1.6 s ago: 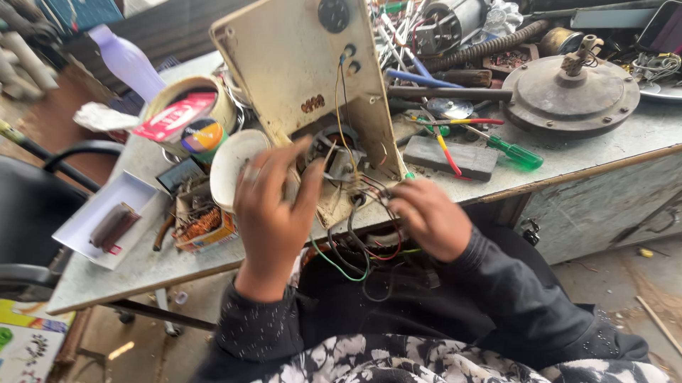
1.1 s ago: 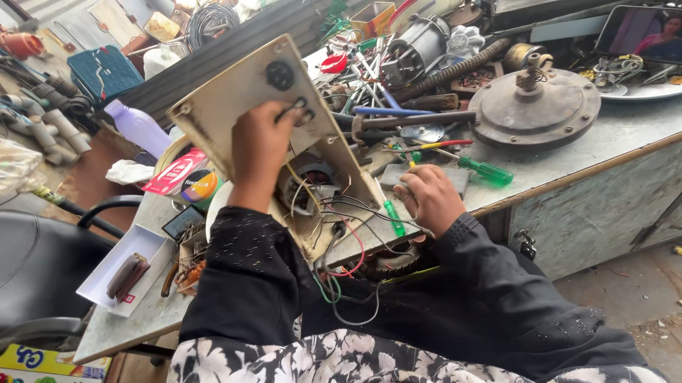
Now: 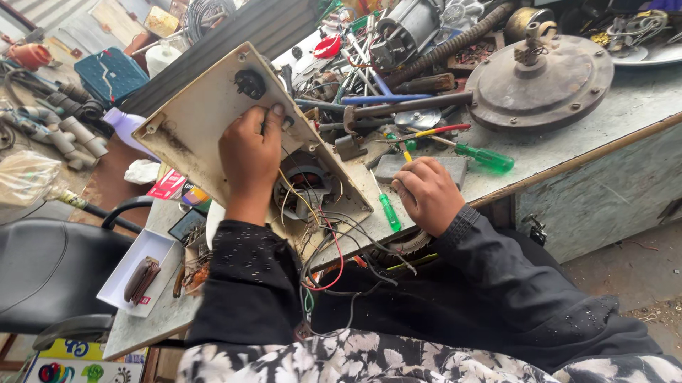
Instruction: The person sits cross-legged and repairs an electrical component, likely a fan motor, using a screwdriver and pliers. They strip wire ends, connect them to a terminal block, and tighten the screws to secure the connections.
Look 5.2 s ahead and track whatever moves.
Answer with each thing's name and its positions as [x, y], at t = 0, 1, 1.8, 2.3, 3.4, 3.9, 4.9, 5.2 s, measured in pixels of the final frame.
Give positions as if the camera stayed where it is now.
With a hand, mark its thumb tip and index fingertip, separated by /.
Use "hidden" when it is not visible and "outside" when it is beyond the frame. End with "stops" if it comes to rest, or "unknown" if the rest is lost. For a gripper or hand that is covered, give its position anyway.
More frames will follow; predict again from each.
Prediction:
cream appliance housing with motor: [275, 160] [261, 157] [276, 213] stops
white terminal block with wires: hidden [340, 245] [340, 245] [340, 245] [347, 268] [361, 271] [348, 276] [341, 277]
small indicator lamp with yellow and black leads: hidden [264, 184] [320, 301] [317, 318] hidden hidden [264, 370] [264, 370]
left hand: [279, 107]/[270, 124] [273, 200]/[296, 201] [347, 316]/[345, 305] [353, 319]/[352, 306] [338, 307]/[320, 286] [350, 295]/[361, 273] [320, 288]/[341, 305] [310, 289]/[317, 313]
right hand: [398, 186]/[398, 177] [311, 149]/[308, 130] [378, 296]/[373, 290] [385, 309]/[378, 296] [393, 355]/[397, 349] outside [348, 301]/[336, 281] [342, 297]/[328, 276]

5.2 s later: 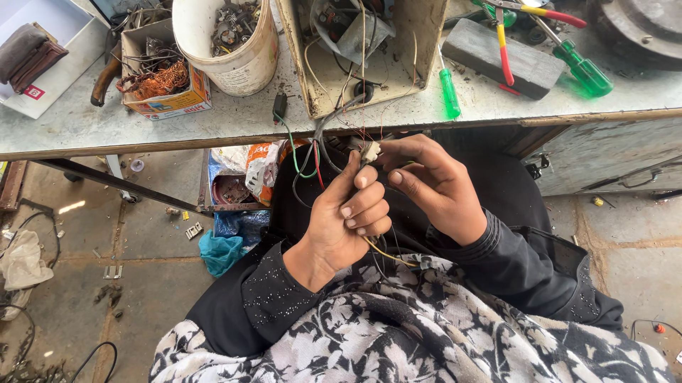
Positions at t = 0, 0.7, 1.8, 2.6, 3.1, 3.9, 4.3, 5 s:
white terminal block with wires: [369, 153] [364, 147] [358, 150] [348, 151] [354, 154] [360, 156] [363, 155] [373, 151]
small green tester screwdriver: [448, 86] [448, 86] [448, 86] [475, 77] [410, 190] [413, 202] [415, 192] [445, 200]
left hand: [347, 155]/[357, 187] [352, 157]/[352, 148] [355, 161]/[365, 160] [323, 133]/[371, 143] [331, 140]/[376, 140] [348, 158]/[368, 132] [349, 156]/[367, 133] [347, 138]/[397, 132]
right hand: [394, 177]/[383, 146] [373, 152]/[374, 131] [380, 162]/[353, 129] [483, 94]/[488, 83] [416, 208]/[398, 189] [423, 201]/[389, 211] [417, 208]/[413, 173] [444, 222]/[439, 180]

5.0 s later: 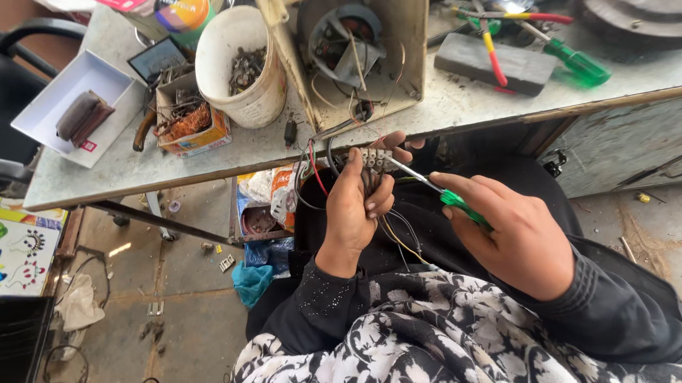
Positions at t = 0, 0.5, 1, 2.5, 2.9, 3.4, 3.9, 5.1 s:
small green tester screwdriver: [444, 195] [433, 201] [430, 212] [435, 203] [429, 199] [440, 194] [458, 191] [460, 195]
left hand: [351, 151]/[396, 141] [345, 151]/[391, 135] [358, 150]/[391, 133] [337, 158]/[382, 142] [341, 160]/[379, 140] [362, 169]/[381, 140] [370, 174]/[388, 146] [353, 165]/[387, 141]
right hand: [447, 215]/[435, 176] [437, 218]/[420, 181] [436, 221]/[419, 187] [433, 223]/[417, 185] [429, 220]/[412, 183] [439, 219]/[426, 186] [450, 211]/[443, 181] [448, 217]/[449, 189]

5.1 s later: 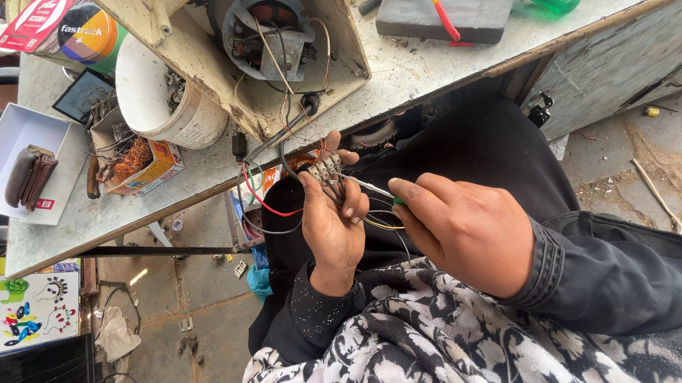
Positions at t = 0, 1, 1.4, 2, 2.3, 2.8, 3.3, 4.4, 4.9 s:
small green tester screwdriver: [395, 199] [395, 192] [392, 190] [387, 190] [388, 188] [398, 181] [395, 188] [391, 200] [393, 193]
left hand: [295, 175]/[333, 137] [294, 177]/[324, 140] [291, 177]/[325, 142] [292, 179]/[326, 141] [301, 180]/[331, 142] [290, 179]/[325, 143] [288, 165]/[326, 166] [300, 161]/[337, 161] [312, 152]/[351, 131]
right hand: [399, 217]/[394, 185] [402, 217]/[379, 182] [408, 217]/[396, 185] [400, 208]/[389, 185] [399, 209]/[391, 184] [405, 203]/[377, 172] [410, 211]/[391, 171] [405, 220]/[385, 188] [404, 213]/[384, 182]

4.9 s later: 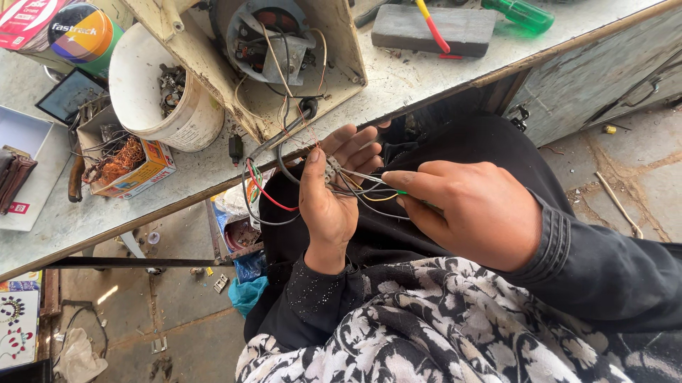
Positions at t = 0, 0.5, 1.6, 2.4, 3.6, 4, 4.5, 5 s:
white terminal block with wires: [331, 170] [334, 168] [328, 170] [327, 169] [332, 167] [321, 166] [316, 168] [315, 167]
small green tester screwdriver: [395, 188] [396, 178] [380, 184] [390, 179] [362, 172] [380, 164] [405, 176] [418, 181]
left hand: [314, 152]/[351, 132] [318, 149]/[352, 125] [310, 154]/[344, 126] [309, 152]/[345, 128] [318, 151]/[352, 129] [305, 149]/[340, 129] [341, 149]/[348, 144] [286, 158]/[328, 147]
right hand: [406, 207]/[386, 178] [415, 205]/[376, 160] [395, 203]/[391, 189] [406, 212]/[369, 162] [405, 210]/[390, 185] [408, 191]/[383, 159] [410, 189]/[397, 167] [432, 202]/[414, 164]

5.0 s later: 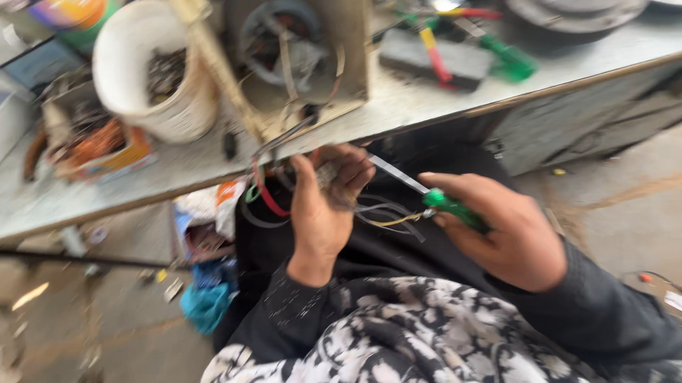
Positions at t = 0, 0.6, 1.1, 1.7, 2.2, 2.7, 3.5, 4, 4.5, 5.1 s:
white terminal block with wires: [326, 173] [335, 177] [340, 177] [342, 177] [337, 177] stops
small green tester screwdriver: [432, 197] [415, 204] [408, 200] [393, 177] [395, 178] [384, 177] [378, 171] [382, 171] [361, 172] [374, 171]
left hand: [298, 161]/[341, 154] [318, 159]/[356, 140] [323, 160]/[358, 139] [327, 160]/[360, 139] [321, 159]/[356, 140] [318, 160]/[354, 141] stops
right hand: [442, 219]/[430, 181] [428, 217]/[414, 190] [417, 215]/[403, 185] [418, 200]/[398, 170] [410, 207]/[391, 171] [407, 197]/[393, 175] [411, 195]/[388, 155] [409, 186]/[413, 164] [402, 193]/[401, 167] [403, 194]/[405, 169]

